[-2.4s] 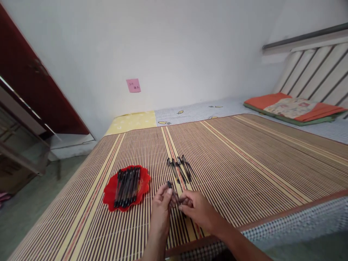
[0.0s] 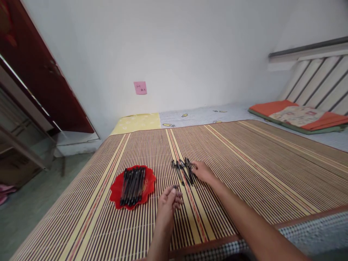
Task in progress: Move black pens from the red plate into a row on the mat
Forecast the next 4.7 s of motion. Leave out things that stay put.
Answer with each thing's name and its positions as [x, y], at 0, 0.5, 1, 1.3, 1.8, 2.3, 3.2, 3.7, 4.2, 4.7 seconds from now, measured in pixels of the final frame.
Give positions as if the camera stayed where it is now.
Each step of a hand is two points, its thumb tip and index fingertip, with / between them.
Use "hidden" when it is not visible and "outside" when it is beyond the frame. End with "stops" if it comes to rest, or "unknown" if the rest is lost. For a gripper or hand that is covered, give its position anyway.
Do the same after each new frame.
left hand: [176, 188]/[177, 187] [176, 188]/[177, 187] [176, 188]/[176, 187] [175, 188]/[177, 187] [176, 187]/[177, 187] [176, 188]/[177, 187] [176, 188]/[177, 187] [168, 187]/[169, 186] stops

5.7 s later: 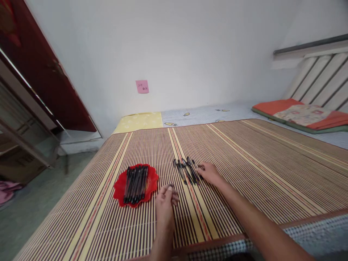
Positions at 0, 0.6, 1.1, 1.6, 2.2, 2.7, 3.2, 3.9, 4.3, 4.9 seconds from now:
black pen: [145, 183] [145, 183] [145, 184] [146, 184] [171, 182] [180, 188] [184, 187] [179, 197] [180, 194] [184, 195]
pen cap: hidden hidden hidden hidden hidden hidden hidden [188, 182] [193, 180] [195, 179]
left hand: [172, 185]/[172, 187] [165, 183]/[169, 198] unknown
right hand: [197, 168]/[197, 167] [168, 167]/[167, 172] [145, 176]/[145, 168] [147, 179]/[145, 171] [169, 172]/[170, 171] [182, 180]/[183, 183] [185, 177]/[187, 182] [187, 177]/[187, 180] [184, 178]/[186, 184] [186, 176]/[185, 181]

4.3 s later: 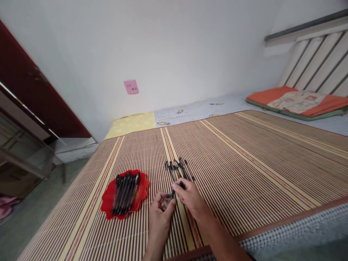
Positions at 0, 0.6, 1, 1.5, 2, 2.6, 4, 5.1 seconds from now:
black pen: [171, 200] [174, 201] [174, 203] [174, 206] [178, 208] [175, 209] [169, 211] [172, 210]
pen cap: [182, 186] [185, 184] [186, 183] [189, 180] [196, 176] [187, 182] [193, 177] [203, 169]
thin pen refill: hidden hidden hidden hidden hidden hidden [179, 190] [195, 180]
left hand: [176, 199]/[170, 200] [176, 196]/[178, 206] [176, 196]/[178, 207] [176, 198]/[179, 205] [181, 201]/[182, 204] [176, 197]/[177, 203] [177, 198]/[174, 202] [175, 197]/[177, 202]
right hand: [172, 184]/[176, 190] [174, 182]/[175, 187] [175, 182]/[175, 187] [180, 177]/[179, 182] [186, 172]/[185, 174] [177, 180]/[176, 182] [183, 174]/[180, 178] [191, 165]/[192, 168]

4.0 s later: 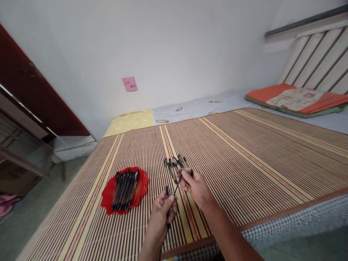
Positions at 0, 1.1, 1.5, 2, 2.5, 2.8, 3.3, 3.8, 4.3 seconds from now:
black pen: [167, 206] [170, 205] [168, 205] [168, 205] [167, 204] [166, 203] [168, 197] [195, 164] [193, 166]
pen cap: [191, 173] [201, 165] [192, 151] [191, 153] [185, 156] [188, 158] hidden hidden hidden
thin pen refill: [177, 186] [192, 176] [193, 165] [193, 166] [193, 166] [193, 166] [193, 166] hidden hidden
left hand: [175, 194]/[173, 198] [174, 192]/[176, 198] [172, 192]/[175, 196] [172, 191]/[174, 195] [171, 190]/[174, 195] [168, 190]/[172, 193] [165, 190]/[170, 184] [169, 192]/[175, 187] [168, 192]/[174, 188]
right hand: [182, 171]/[179, 175] [189, 162]/[191, 164] [188, 153]/[188, 154] [188, 155]/[191, 155] [184, 152]/[187, 153] [189, 154]/[189, 157] [174, 207]/[168, 204] [198, 167]/[198, 168] [194, 168]/[194, 168]

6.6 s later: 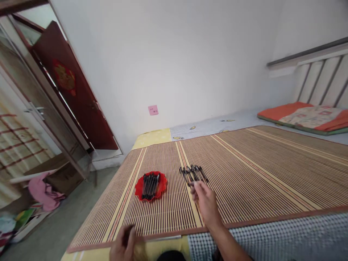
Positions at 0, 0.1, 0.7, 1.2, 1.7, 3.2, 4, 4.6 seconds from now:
black pen: [157, 185] [157, 185] [160, 176] [189, 177] [199, 183] [193, 192] [193, 193] [197, 198]
pen cap: hidden hidden hidden hidden [206, 172] [201, 179] [202, 179] [218, 175]
left hand: [140, 216]/[140, 217] [148, 200]/[148, 201] [162, 174]/[162, 177] [191, 179]/[189, 182] [199, 188]/[195, 193] [194, 183]/[196, 191] [195, 183]/[198, 192] [202, 193]/[200, 200]
right hand: [195, 185]/[191, 191] [191, 175]/[186, 181] [184, 181]/[181, 189] [197, 174]/[196, 179] [203, 171]/[204, 177] [195, 177]/[194, 181] [195, 177]/[194, 182] [211, 169]/[212, 175]

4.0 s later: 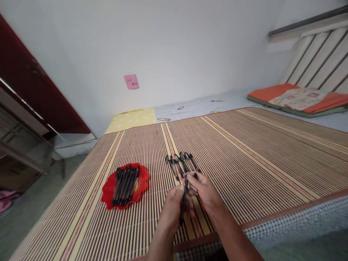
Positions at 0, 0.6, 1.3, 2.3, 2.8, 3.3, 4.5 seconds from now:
black pen: [184, 197] [189, 202] [183, 200] [189, 185] [194, 154] [197, 153] [197, 153]
pen cap: [195, 176] [217, 169] [201, 148] [204, 190] [198, 154] [204, 159] [204, 157]
thin pen refill: hidden [201, 180] [203, 161] [205, 160] hidden hidden hidden
left hand: [186, 183]/[190, 193] [196, 195]/[192, 204] [184, 181]/[187, 184] [180, 179]/[180, 179] [185, 181]/[186, 182] [188, 183]/[189, 184] [188, 183]/[190, 185]
right hand: [187, 174]/[184, 178] [208, 162]/[208, 168] [197, 151]/[199, 153] [195, 187]/[195, 190] [197, 155]/[199, 156] [203, 160]/[204, 160] [203, 158]/[203, 160]

